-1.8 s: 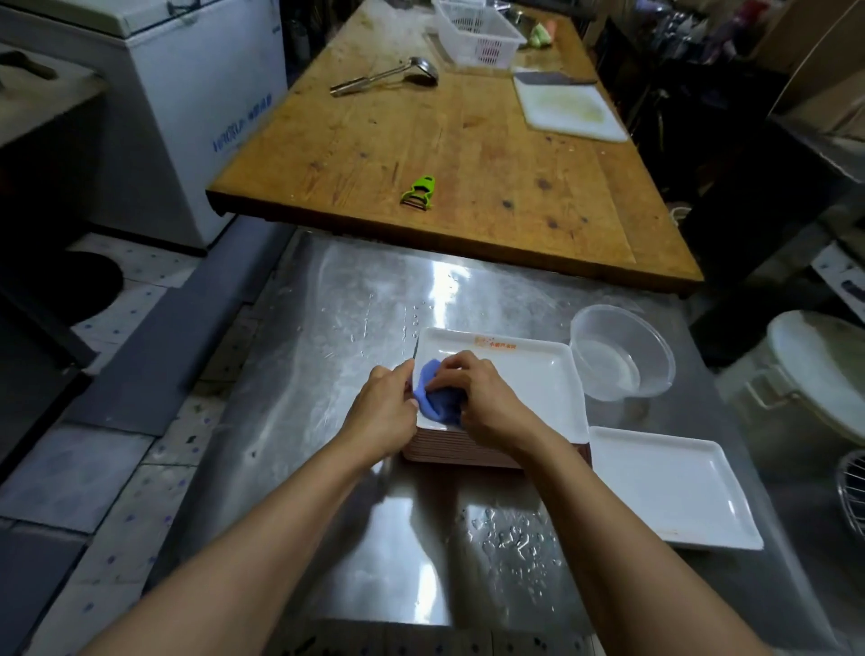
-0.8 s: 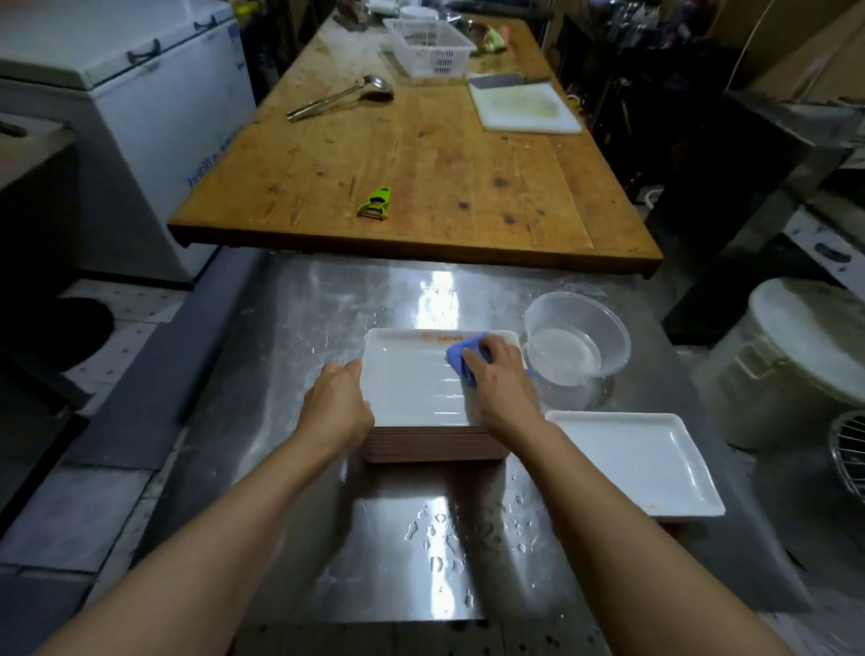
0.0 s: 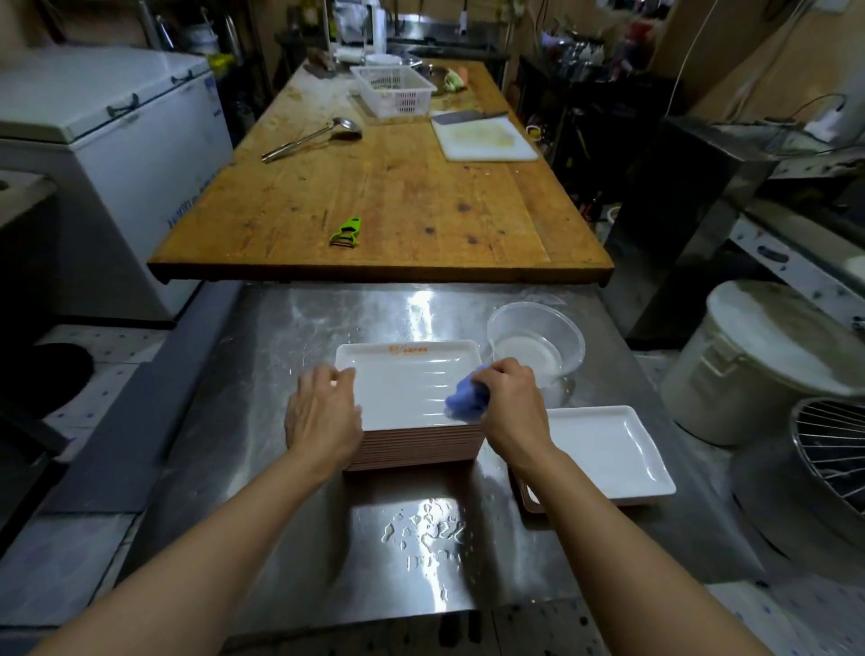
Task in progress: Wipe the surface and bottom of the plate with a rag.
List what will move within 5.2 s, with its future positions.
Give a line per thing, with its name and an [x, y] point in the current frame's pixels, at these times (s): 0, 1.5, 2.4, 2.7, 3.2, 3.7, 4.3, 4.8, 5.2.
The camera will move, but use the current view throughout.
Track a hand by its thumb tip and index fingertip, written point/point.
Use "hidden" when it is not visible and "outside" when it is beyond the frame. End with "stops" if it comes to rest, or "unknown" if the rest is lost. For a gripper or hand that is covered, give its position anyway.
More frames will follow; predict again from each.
blue rag: [468, 398] [518, 301] [456, 266] [481, 264] [510, 327] [587, 297] [529, 285] [532, 368] [535, 336]
red and white rectangular plate: [409, 385] [415, 363] [405, 357] [419, 332] [420, 277] [459, 307] [428, 309] [432, 290] [405, 336]
left hand: [353, 399]/[349, 369] [363, 336]/[380, 351] [358, 318]/[369, 336] [358, 299]/[366, 314] [364, 268]/[375, 274] [312, 220]/[379, 258] [351, 264]/[375, 275] [347, 260]/[368, 270] [337, 306]/[352, 307]
right hand: [488, 393]/[474, 380] [529, 297]/[530, 281] [446, 248]/[448, 212] [472, 245]/[496, 194] [495, 304]/[520, 262] [541, 293]/[554, 257] [528, 310]/[522, 259] [582, 323]/[571, 273] [587, 289]/[576, 238]

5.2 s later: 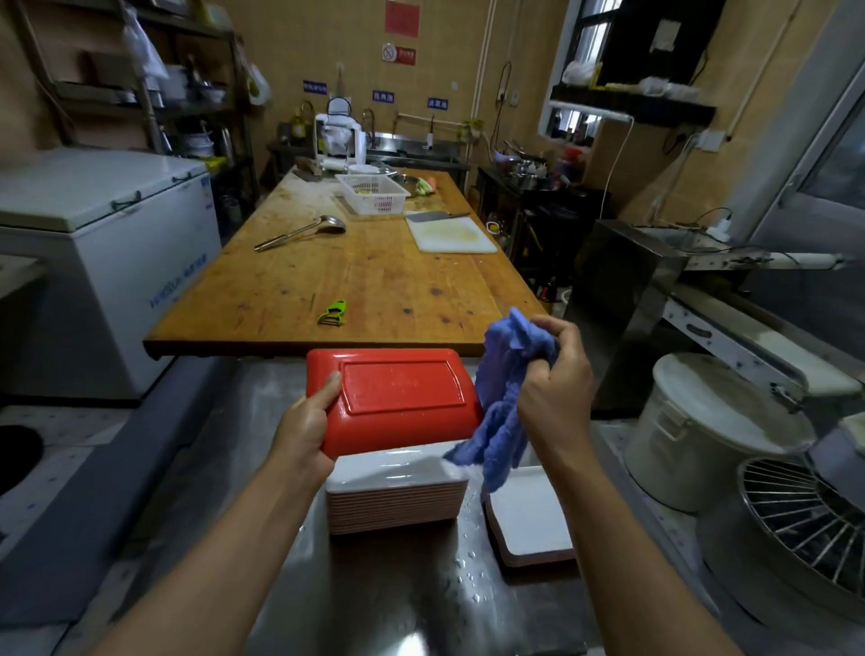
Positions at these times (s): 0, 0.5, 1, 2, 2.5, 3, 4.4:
blue rag: [503, 392] [466, 406] [453, 372] [429, 469] [474, 445] [476, 390] [591, 507]
red and white rectangular plate: [399, 398] [397, 397] [417, 395] [445, 411] [426, 411] [432, 401] [514, 412]
left hand: [345, 373]/[354, 375] [341, 377]/[356, 381] [360, 370]/[385, 373] [368, 368]/[400, 380] [352, 374]/[382, 384] [351, 375]/[382, 382] [500, 442]/[488, 438]
right hand: [537, 357]/[526, 321] [486, 388]/[471, 349] [451, 399]/[453, 359] [419, 389]/[412, 337] [484, 376]/[477, 344] [456, 429]/[466, 384] [583, 420]/[572, 438]

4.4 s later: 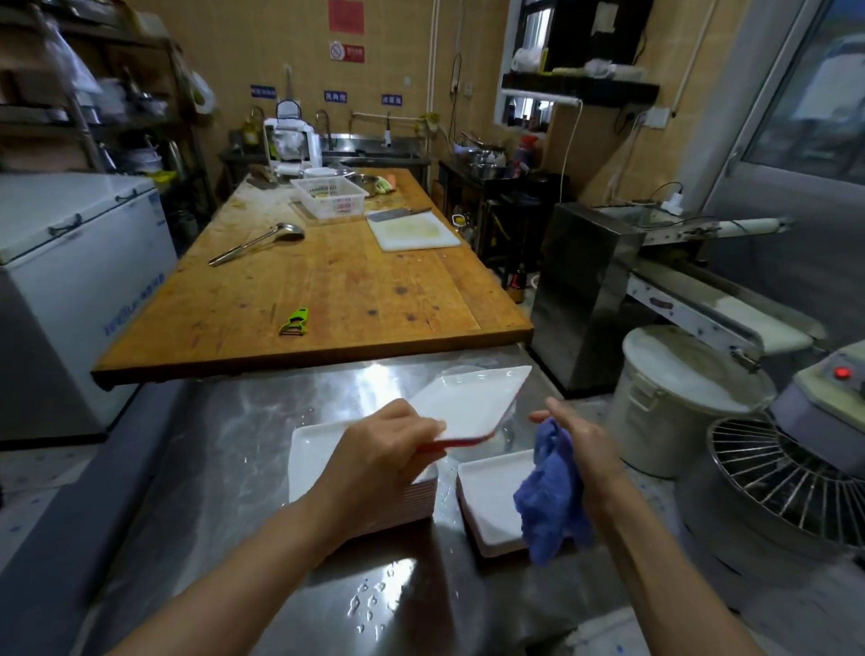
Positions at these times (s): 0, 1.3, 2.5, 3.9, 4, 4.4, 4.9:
blue rag: [550, 490] [560, 579] [414, 433] [306, 455] [307, 468] [322, 487] [403, 438]
red and white rectangular plate: [462, 406] [531, 489] stops
left hand: [447, 439]/[438, 435] [374, 528]/[396, 489] [294, 480]/[285, 467] [293, 486]/[291, 455] [281, 487]/[295, 451] [292, 487]/[296, 461] [288, 489]/[296, 479]
right hand: [536, 404]/[528, 424] [557, 506]/[560, 518] [423, 390]/[430, 389] [315, 470]/[304, 462] [322, 480]/[306, 469] [341, 495]/[320, 495] [409, 445]/[404, 433]

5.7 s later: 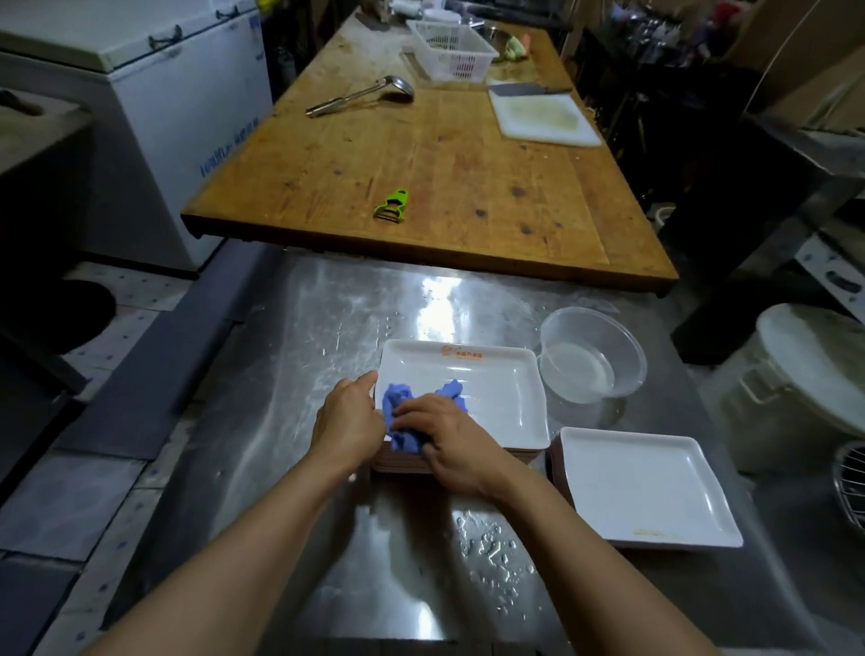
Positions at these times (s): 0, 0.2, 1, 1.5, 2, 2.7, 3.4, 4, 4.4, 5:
blue rag: [409, 410] [468, 418] [593, 426] [624, 406] [612, 294] [581, 274] [615, 365] [698, 330] [692, 302] [549, 326]
red and white rectangular plate: [462, 394] [462, 394] [465, 397] [495, 380] [523, 387] [515, 419] [519, 325] [588, 355] [580, 333] [627, 347]
left hand: [370, 407]/[383, 382] [364, 408]/[383, 386] [459, 459]/[470, 456] [503, 373]/[492, 367] [467, 317]/[480, 336] [457, 322]/[476, 343] [429, 270]/[439, 288] [474, 263]/[513, 283] [449, 270]/[469, 273] [484, 290]/[546, 300]
right hand: [428, 443]/[395, 426] [478, 444]/[465, 439] [601, 449]/[592, 420] [625, 429]/[618, 393] [619, 344]/[616, 265] [573, 281]/[564, 218] [591, 371]/[612, 306] [684, 335]/[673, 268] [701, 329]/[671, 285] [536, 421]/[517, 321]

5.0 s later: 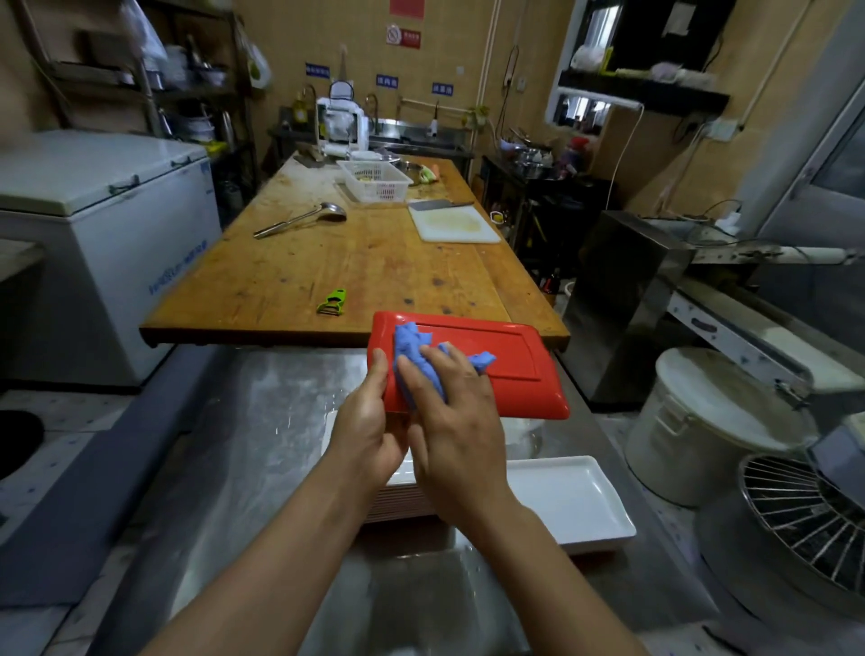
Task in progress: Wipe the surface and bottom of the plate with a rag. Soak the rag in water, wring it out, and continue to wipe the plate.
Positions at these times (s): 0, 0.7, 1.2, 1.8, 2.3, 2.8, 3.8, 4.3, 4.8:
blue rag: [422, 360] [513, 370] [568, 434] [650, 562] [603, 568] [565, 559] [464, 430] [476, 387] [542, 335]
red and white rectangular plate: [466, 365] [437, 388] [454, 393] [571, 489] [569, 501] [559, 494] [546, 495] stops
left hand: [385, 345]/[428, 349] [384, 383]/[398, 381] [401, 394]/[412, 385] [571, 518]/[572, 520] [477, 486]/[504, 453] [459, 494]/[478, 475] [438, 396]/[423, 367] [474, 333]/[483, 332] [533, 288]/[543, 285]
right hand: [419, 419]/[405, 361] [513, 379]/[505, 353] [584, 420]/[563, 422] [619, 496]/[616, 509] [604, 542]/[604, 544] [573, 520]/[576, 537] [481, 408]/[457, 412] [514, 406]/[508, 386] [519, 344]/[525, 342]

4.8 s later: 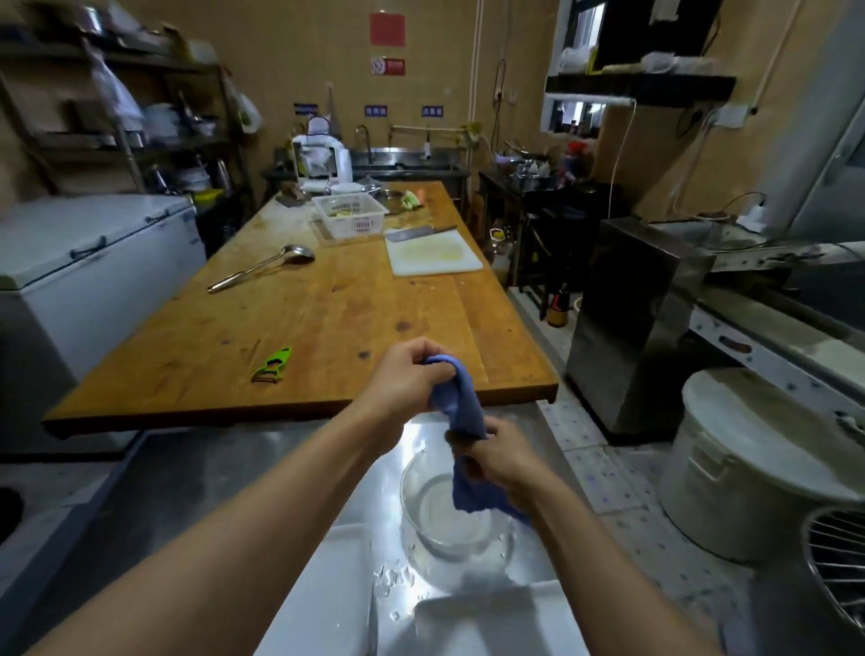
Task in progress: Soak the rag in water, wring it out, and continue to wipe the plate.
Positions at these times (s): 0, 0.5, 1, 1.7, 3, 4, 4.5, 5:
blue rag: [468, 433] [451, 455] [462, 469] [458, 454] [462, 479] [459, 456] [456, 481] [458, 482]
left hand: [447, 368]/[455, 366] [439, 458]/[438, 474] [457, 448]/[466, 459] [448, 441]/[451, 449] [450, 477]/[449, 472] [471, 468]/[455, 482] [460, 477]/[445, 482] [468, 484]/[447, 468]
right hand: [444, 440]/[452, 437] [468, 454]/[462, 440] [470, 464]/[472, 455] [462, 426]/[453, 425] [469, 466]/[469, 473] [459, 426]/[466, 451] [463, 468]/[460, 475] [461, 460]/[457, 480]

